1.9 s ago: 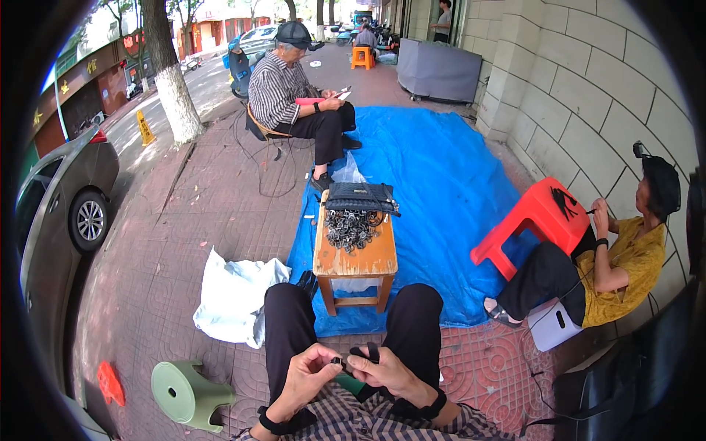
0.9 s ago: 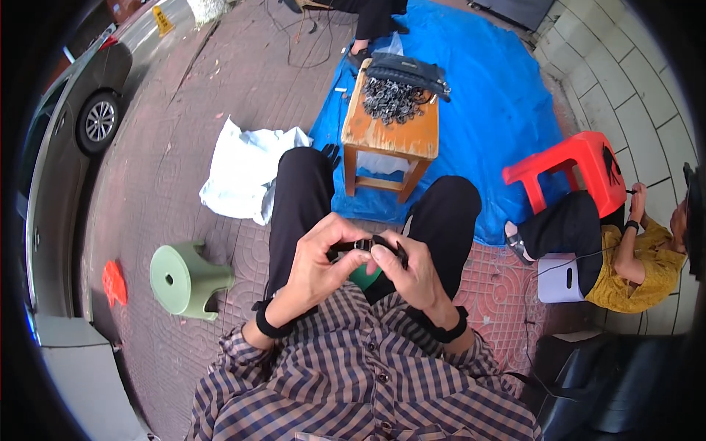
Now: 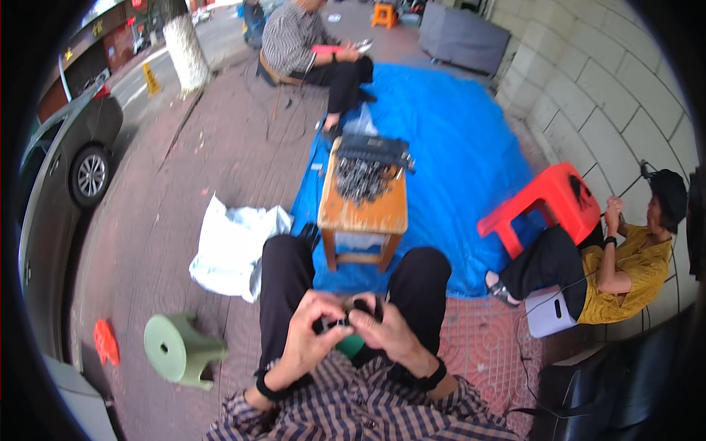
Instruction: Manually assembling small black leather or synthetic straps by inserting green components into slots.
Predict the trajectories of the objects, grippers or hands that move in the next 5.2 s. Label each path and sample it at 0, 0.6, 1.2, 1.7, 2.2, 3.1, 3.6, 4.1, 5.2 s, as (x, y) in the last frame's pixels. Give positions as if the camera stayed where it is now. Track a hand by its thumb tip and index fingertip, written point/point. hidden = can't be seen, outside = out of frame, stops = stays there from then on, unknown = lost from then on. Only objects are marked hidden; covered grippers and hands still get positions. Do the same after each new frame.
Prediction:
black strap with metal buckle: (340, 322) (351, 331) (349, 317) (343, 331) (343, 338) (344, 342) (331, 351) (348, 349) (323, 323)
black strap with metal buckle: (363, 308) (359, 304) (374, 303) (379, 310) (381, 309) (377, 317) (371, 321) (375, 320) (368, 314)
black strap with metal buckle: (378, 309) (376, 306) (390, 306) (396, 311) (399, 309) (394, 316) (388, 319) (394, 320) (385, 315)
left hand: (348, 329)/(339, 318) (355, 328)/(353, 321) (358, 321)/(348, 312) (362, 337)/(357, 326) (359, 340)/(352, 332) (356, 349)/(347, 339) (353, 354)/(338, 350) (359, 353)/(346, 346) (314, 315)/(326, 317)
right hand: (353, 313)/(349, 311) (355, 312)/(345, 310) (366, 308)/(357, 302) (365, 317)/(362, 300) (373, 319)/(366, 299) (364, 328)/(358, 308) (359, 331)/(349, 312) (365, 332)/(349, 317) (361, 318)/(352, 309)

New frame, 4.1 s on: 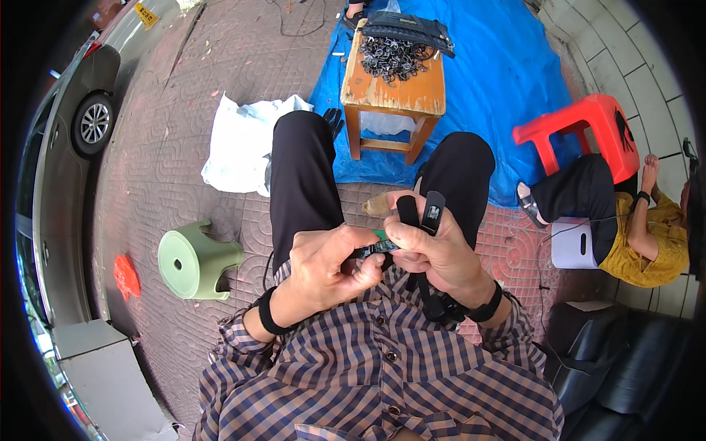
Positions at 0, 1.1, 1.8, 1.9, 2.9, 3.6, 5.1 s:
black strap with metal buckle: (377, 248) (343, 211) (354, 217) (353, 217) (369, 217) (361, 210) (421, 85)
black strap with metal buckle: (408, 211) (397, 204) (388, 215) (388, 215) (388, 203) (387, 201) (376, 203)
black strap with metal buckle: (432, 212) (418, 206) (406, 216) (405, 216) (406, 205) (402, 203) (395, 179)
left hand: (385, 254)/(370, 244) (329, 203)/(344, 207) (341, 211)/(352, 209) (341, 211)/(352, 209) (363, 219)/(366, 208) (352, 199)/(358, 200) (376, 218)/(374, 212)
right hand: (396, 225)/(374, 206) (389, 208)/(376, 197) (367, 234)/(364, 196) (367, 234)/(364, 196) (374, 214)/(369, 191) (370, 213)/(373, 186) (384, 167)/(352, 164)

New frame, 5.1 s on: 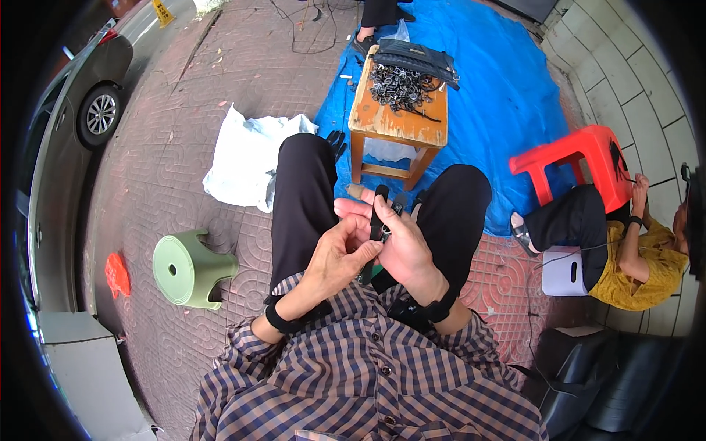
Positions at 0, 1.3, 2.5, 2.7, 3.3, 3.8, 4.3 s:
black strap with metal buckle: (377, 228) (353, 239) (362, 249) (362, 245) (355, 253) (358, 251) (360, 259)
black strap with metal buckle: (397, 206) (415, 229) (409, 236) (409, 233) (398, 239) stops
left hand: (377, 242)/(375, 236) (355, 249)/(351, 234) (375, 260)/(371, 245) (377, 256)/(373, 241) (363, 260)/(360, 250) (355, 258)/(354, 250) (359, 261)/(358, 256)
right hand: (388, 195)/(357, 190) (385, 229)/(386, 211) (384, 240)/(371, 224) (383, 238)/(373, 222) (377, 247)/(364, 229) (376, 249)/(360, 232) (375, 254)/(361, 233)

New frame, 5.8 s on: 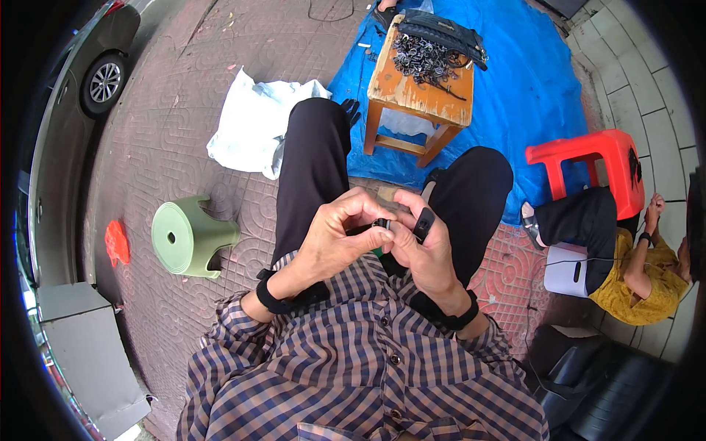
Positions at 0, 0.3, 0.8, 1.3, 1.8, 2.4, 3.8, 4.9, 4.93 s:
black strap with metal buckle: (379, 225) (375, 221) (376, 214) (375, 226) (382, 232) (387, 211) (372, 209) (380, 216) (379, 217)
black strap with metal buckle: (424, 224) (419, 213) (418, 209) (411, 214) (419, 221) (431, 201) (424, 199) (422, 214) (422, 215)
left hand: (388, 234)/(388, 222) (382, 229)/(381, 223) (383, 222)/(376, 216) (377, 236)/(376, 219) (387, 243)/(383, 223) (392, 220)/(378, 204) (380, 219)/(369, 211) (377, 223)/(380, 217) (375, 224)/(380, 218)
right hand: (391, 223)/(388, 195) (389, 218)/(385, 191) (389, 216)/(383, 190) (386, 228)/(379, 203) (395, 236)/(385, 209) (400, 204)/(393, 182) (387, 206)/(380, 177) (384, 218)/(395, 189) (385, 218)/(396, 189)

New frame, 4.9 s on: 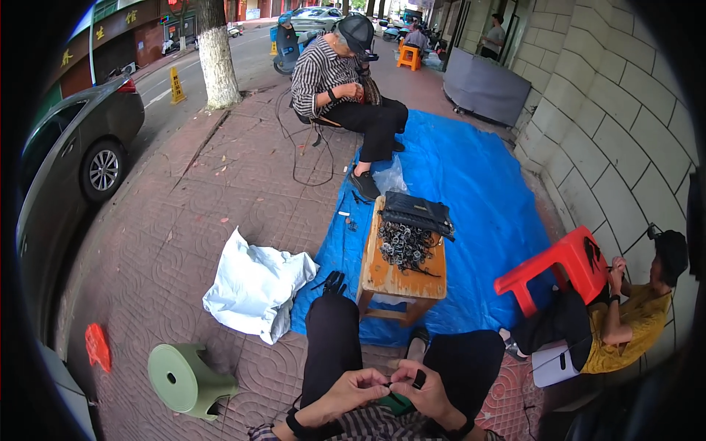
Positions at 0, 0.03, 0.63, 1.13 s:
black strap with metal buckle: (388, 386) (388, 387) (401, 399) (406, 391)
black strap with metal buckle: (419, 379) (420, 380) (433, 391) (434, 381)
left hand: (387, 391)/(388, 386) (386, 392)/(387, 387) (399, 402)/(401, 403) (403, 395)/(404, 397)
right hand: (392, 387)/(396, 365) (393, 387)/(397, 365) (406, 404)/(409, 376) (412, 394)/(409, 371)

